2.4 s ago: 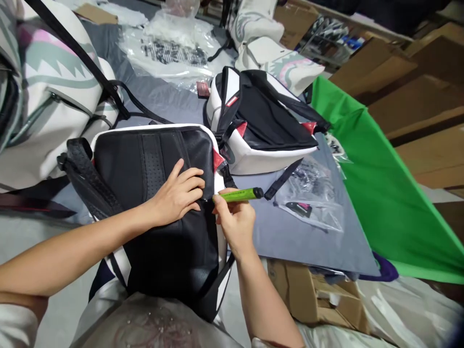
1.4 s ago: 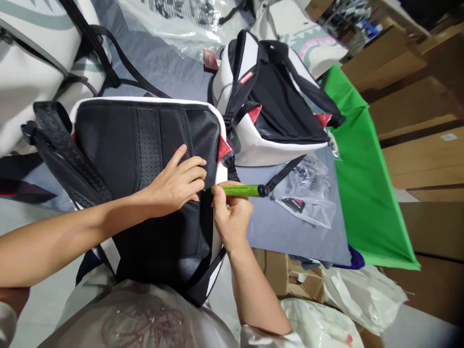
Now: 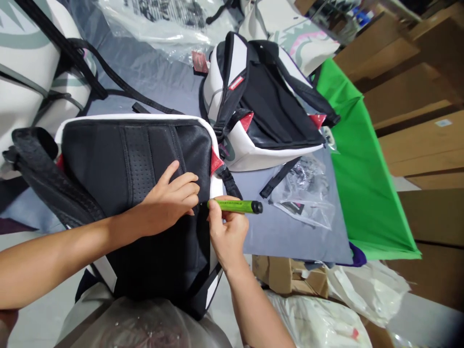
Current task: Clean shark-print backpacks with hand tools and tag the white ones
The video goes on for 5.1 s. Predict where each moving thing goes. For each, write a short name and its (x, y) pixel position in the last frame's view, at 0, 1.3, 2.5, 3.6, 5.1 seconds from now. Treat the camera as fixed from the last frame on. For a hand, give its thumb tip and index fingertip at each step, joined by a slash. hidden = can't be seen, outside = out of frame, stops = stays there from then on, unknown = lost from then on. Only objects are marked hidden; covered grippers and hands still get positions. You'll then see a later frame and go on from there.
black and white shark-print backpack: (141, 203) (172, 332) (172, 264) (172, 250) (157, 243)
green pen-shaped lighter tool: (235, 206) (303, 346) (216, 205) (213, 229) (203, 231)
left hand: (191, 204)/(193, 203) (203, 291)/(188, 288) (187, 208)/(231, 167) (196, 198)/(217, 160) (192, 189)/(213, 160)
right hand: (212, 201)/(209, 206) (277, 330)/(262, 292) (193, 214)/(216, 182) (203, 232)/(200, 222) (194, 229)/(191, 219)

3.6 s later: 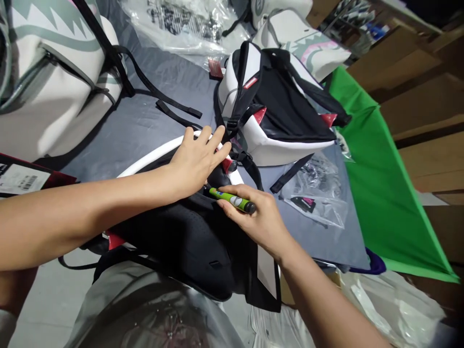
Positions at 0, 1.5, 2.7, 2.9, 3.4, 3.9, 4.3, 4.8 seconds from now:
black and white shark-print backpack: (190, 222) (177, 215) (186, 215) (184, 213) (190, 214) (195, 227) (203, 234) (200, 227)
green pen-shaped lighter tool: (231, 199) (221, 201) (227, 201) (224, 199) (227, 200) (220, 199) (210, 194) (206, 192)
left hand: (213, 178)/(235, 143) (210, 170)/(231, 144) (209, 169)/(230, 143) (209, 167)/(229, 143) (211, 173)/(234, 143) (185, 176)/(221, 129) (180, 165)/(219, 131) (175, 159)/(207, 121)
right hand: (222, 201)/(218, 193) (213, 200)/(210, 192) (221, 203)/(209, 195) (223, 203)/(209, 194) (224, 201)/(208, 193) (211, 197)/(202, 186) (206, 195)/(199, 183) (196, 193)/(192, 180)

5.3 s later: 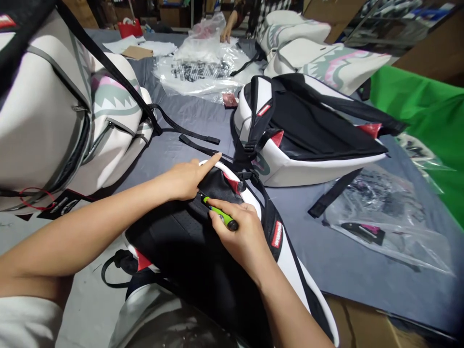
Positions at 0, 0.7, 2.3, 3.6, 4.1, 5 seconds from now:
black and white shark-print backpack: (218, 256) (215, 256) (191, 237) (197, 235) (217, 261) (211, 259)
green pen-shaped lighter tool: (220, 213) (217, 212) (209, 209) (431, 282) (318, 261) hidden
black and pink card tag: hidden hidden hidden (384, 246) (267, 212) hidden
left hand: (194, 186)/(220, 154) (195, 187)/(220, 154) (199, 184)/(217, 154) (202, 183)/(217, 153) (194, 188)/(219, 155) (182, 203)/(184, 173)
right hand: (211, 210)/(204, 201) (210, 211)/(201, 202) (204, 211)/(198, 203) (410, 246)/(388, 248) (299, 242)/(269, 224) (211, 208)/(201, 211)

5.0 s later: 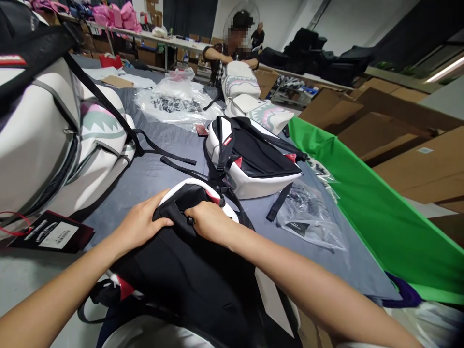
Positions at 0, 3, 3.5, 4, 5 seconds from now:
black and white shark-print backpack: (199, 271) (273, 105) stops
black and white shark-print backpack: (252, 157) (234, 170) (200, 195) (191, 192) (204, 239)
green pen-shaped lighter tool: hidden (285, 213) (256, 223) (228, 230) hidden
right hand: (198, 220)/(189, 225) (267, 197)/(263, 186) (229, 219)/(224, 218) (193, 236)/(189, 228) (270, 301)/(259, 283)

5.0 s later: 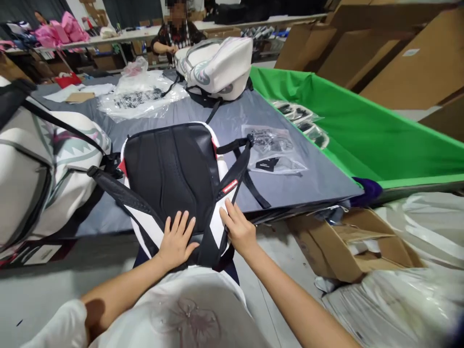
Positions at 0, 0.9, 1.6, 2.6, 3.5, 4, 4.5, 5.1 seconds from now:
black and white shark-print backpack: (178, 198) (178, 199) (172, 190) (173, 185) (176, 180) (178, 189) (182, 201) (194, 229)
green pen-shaped lighter tool: hidden (223, 176) (235, 181) (229, 177) (230, 173) (229, 171) (218, 184) (198, 205)
left hand: (199, 249)/(195, 224) (210, 173)/(206, 169) (207, 180)/(207, 176) (208, 178)/(205, 178) (207, 177)/(205, 178) (203, 178)/(201, 170) (200, 184)/(185, 175) (179, 180)/(181, 151)
right hand: (233, 223)/(221, 213) (218, 180)/(223, 168) (227, 174)/(223, 178) (220, 171)/(219, 178) stops

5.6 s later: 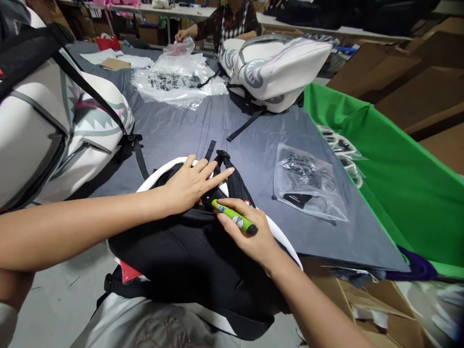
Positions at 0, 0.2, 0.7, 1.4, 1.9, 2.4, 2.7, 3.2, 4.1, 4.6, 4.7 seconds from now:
black and white shark-print backpack: (203, 246) (196, 242) (192, 235) (185, 227) (184, 225) (181, 223) (182, 223) (182, 223) (192, 231) (209, 243) (209, 242)
green pen-shaped lighter tool: (233, 217) (230, 210) (222, 209) (224, 204) (220, 205) (216, 202) (219, 204) (215, 203) (215, 205) (199, 201) (201, 202)
left hand: (203, 197)/(232, 168) (204, 194)/(224, 162) (201, 190)/(217, 161) (203, 184)/(215, 162) (204, 184)/(215, 163) (204, 183)/(215, 162) (204, 184)/(217, 163) (202, 182)/(215, 162) (195, 188)/(212, 160) (177, 185)/(202, 152) (176, 182)/(202, 153)
right hand: (219, 216)/(217, 207) (219, 210)/(213, 204) (214, 210)/(203, 204) (215, 207)/(205, 204) (215, 207)/(203, 206) (210, 204)/(205, 199) (209, 204)/(204, 200) (209, 204)/(204, 202) (210, 205)/(205, 203) (193, 200)/(188, 195) (195, 200)/(191, 195)

